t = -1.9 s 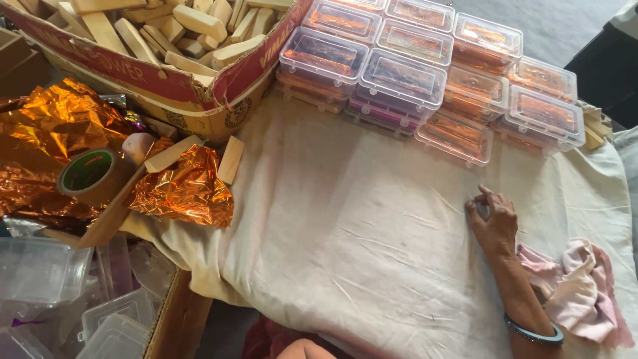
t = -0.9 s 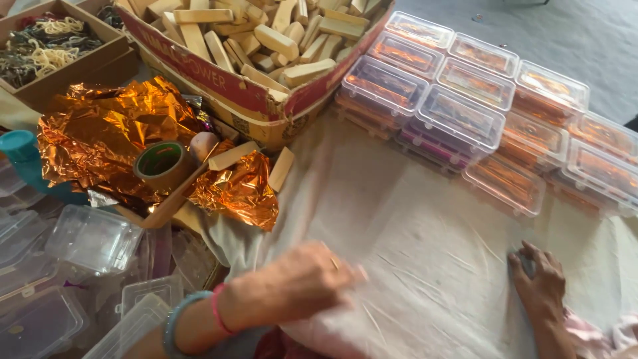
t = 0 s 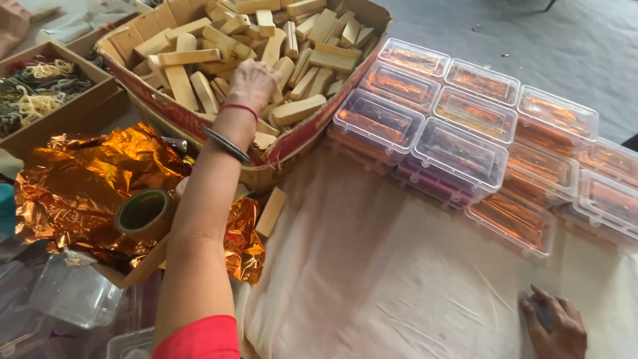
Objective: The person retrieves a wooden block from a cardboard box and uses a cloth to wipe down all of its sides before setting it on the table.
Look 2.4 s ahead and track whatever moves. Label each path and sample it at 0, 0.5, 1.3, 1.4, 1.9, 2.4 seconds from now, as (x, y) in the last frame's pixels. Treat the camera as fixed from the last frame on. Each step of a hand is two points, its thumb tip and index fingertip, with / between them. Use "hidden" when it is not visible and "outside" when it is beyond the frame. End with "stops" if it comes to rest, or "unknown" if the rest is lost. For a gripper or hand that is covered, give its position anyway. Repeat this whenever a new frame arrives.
grooved rectangular wooden block: hidden hidden hidden hidden (236, 54) (460, 278)
curved wooden block: (248, 51) (235, 29) (223, 38) (221, 39) (213, 44) (417, 272)
left hand: (258, 87)/(268, 76) (227, 46)/(227, 26) (218, 90)/(213, 80) (221, 96)/(216, 84) (221, 67)/(212, 51) (448, 267)/(442, 259)
right hand: (524, 303)/(534, 288) (523, 300)/(531, 288) (529, 303)/(539, 292) (528, 300)/(537, 288) (521, 291)/(527, 279) (515, 284)/(521, 273)

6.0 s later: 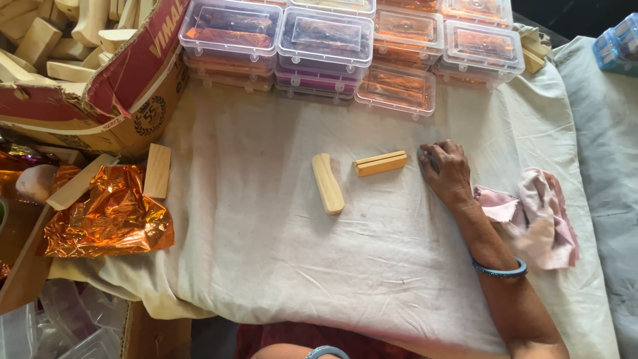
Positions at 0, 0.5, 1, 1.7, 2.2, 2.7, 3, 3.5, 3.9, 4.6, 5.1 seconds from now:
pale pink cloth: (533, 217) (533, 217) (533, 217) (513, 213) (441, 174) (433, 197) (410, 187) (408, 183) (411, 185) (386, 179) (384, 174)
right hand: (422, 157)/(423, 147) (422, 157)/(422, 148) (427, 160)/(429, 151) (506, 179)/(537, 162) (481, 144)/(485, 127) (471, 181)/(474, 162) (468, 208)/(461, 174) (492, 209)/(482, 195) (510, 182)/(510, 175) (444, 205)/(440, 187) (482, 182)/(477, 175)

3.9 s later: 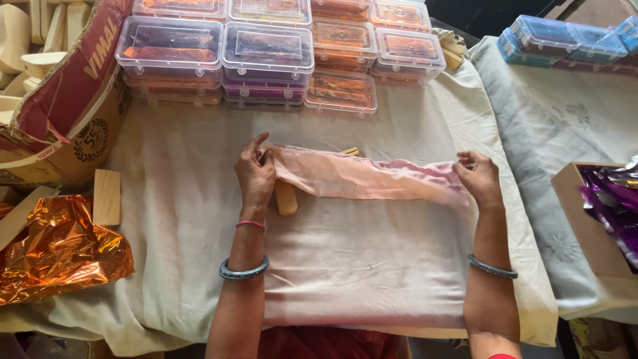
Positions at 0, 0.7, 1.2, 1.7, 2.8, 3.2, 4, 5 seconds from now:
pale pink cloth: (369, 177) (346, 174) (343, 170) (335, 176) (312, 188) (294, 192) (312, 190) (341, 207)
left hand: (269, 152)/(266, 133) (262, 147)/(256, 129) (256, 149)/(250, 132) (251, 149)/(245, 134) (218, 147)/(211, 135) (212, 146)/(204, 134) (212, 149)/(206, 137) (346, 162)/(354, 143)
right hand: (451, 164)/(451, 158) (400, 192)/(394, 176) (429, 168)/(424, 162) (412, 169)/(416, 161) (388, 187)/(387, 182) (369, 230)/(365, 207) (400, 196)/(405, 187) (365, 201)/(352, 197)

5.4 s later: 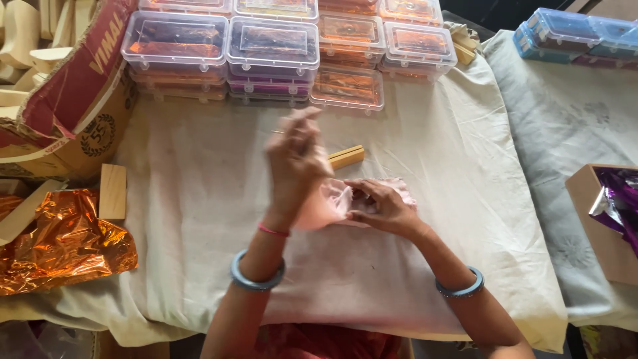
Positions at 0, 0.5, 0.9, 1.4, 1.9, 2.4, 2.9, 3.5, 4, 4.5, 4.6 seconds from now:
pale pink cloth: (337, 199) (304, 197) (290, 195) (266, 201) (297, 200) (345, 207) (346, 210) (341, 210) (338, 208) (344, 204) (349, 202)
left hand: (312, 134)/(316, 113) (202, 145)/(199, 126) (179, 157)/(175, 137) (160, 168)/(143, 143) (340, 193)/(353, 166) (354, 181)/(358, 158) (336, 176)/(343, 161) (323, 168)/(323, 155) (308, 198)/(294, 205) (315, 194)/(304, 194) (325, 188)/(319, 182)
right hand: (347, 215)/(346, 189) (345, 195)/(356, 190) (346, 196)/(349, 193) (328, 233)/(314, 206) (332, 231)/(322, 212) (369, 191)/(361, 198) (378, 202)/(377, 196) (370, 207)/(359, 188) (340, 214)/(333, 196) (341, 214)/(340, 205) (344, 209)/(342, 201)

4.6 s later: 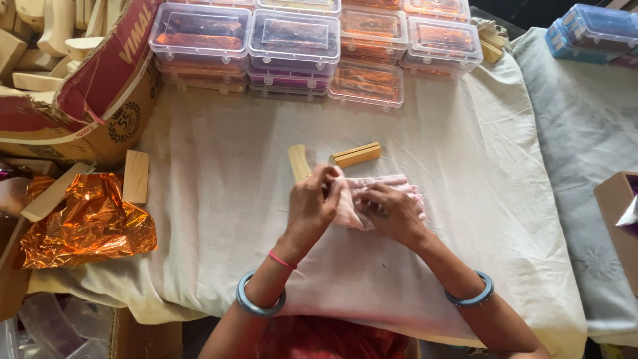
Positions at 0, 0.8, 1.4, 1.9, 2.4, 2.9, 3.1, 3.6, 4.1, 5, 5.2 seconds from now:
pale pink cloth: (367, 197) (395, 201) (385, 203) (416, 160) (399, 174) (410, 165) (397, 168) (375, 183) (407, 164) (404, 167) (387, 176)
grooved rectangular wooden block: (357, 155) (357, 155) (360, 154) (382, 178) (377, 183) (380, 175) (376, 174) (384, 165) (380, 175) (376, 174) (368, 178)
left hand: (343, 181)/(338, 175) (375, 199)/(380, 185) (350, 176)/(347, 157) (371, 198)/(365, 182) (371, 204)/(363, 190) (368, 183)/(358, 183) (367, 178)/(363, 170) (359, 186)/(361, 162) (366, 178)/(364, 164) (363, 169)/(367, 182) (359, 165)/(366, 194)
right hand: (362, 204)/(361, 195) (414, 200)/(414, 190) (369, 232)/(365, 187) (420, 183)/(409, 152) (405, 188)/(393, 164) (415, 178)/(408, 152) (406, 184)/(397, 151) (389, 196)/(376, 168) (418, 183)/(406, 153) (413, 182)/(403, 155) (396, 194)/(384, 165)

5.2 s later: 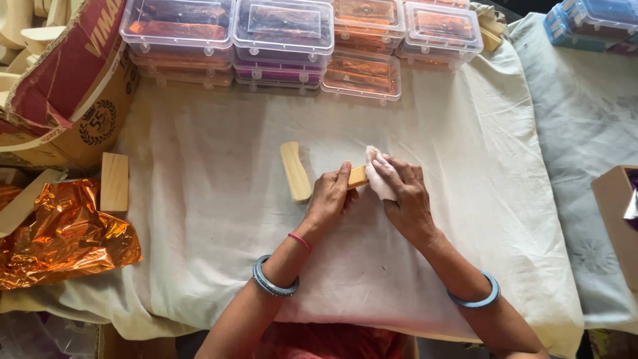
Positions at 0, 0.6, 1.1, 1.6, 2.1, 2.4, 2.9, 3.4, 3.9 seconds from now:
pale pink cloth: (378, 174) (377, 173) (369, 181) (387, 167) (392, 164) (399, 171) (384, 174) (345, 224) (379, 191)
grooved rectangular wooden block: (358, 177) (360, 182) (354, 176) (361, 178) (364, 176) (369, 187) (361, 188) (340, 176) (347, 177)
left hand: (348, 162)/(356, 191) (355, 170)/(353, 190) (343, 168)/(357, 182) (350, 171)/(366, 176) (351, 170)/(367, 175) (363, 174)/(374, 192) (358, 170)/(367, 185) (325, 157)/(337, 156) (338, 163)/(329, 161)
right hand: (387, 192)/(374, 162) (386, 190)/(377, 161) (382, 198)/(367, 168) (399, 186)/(383, 159) (393, 178)/(386, 157) (393, 174)/(391, 160) (380, 182)/(384, 162) (353, 237)/(337, 214) (368, 196)/(377, 176)

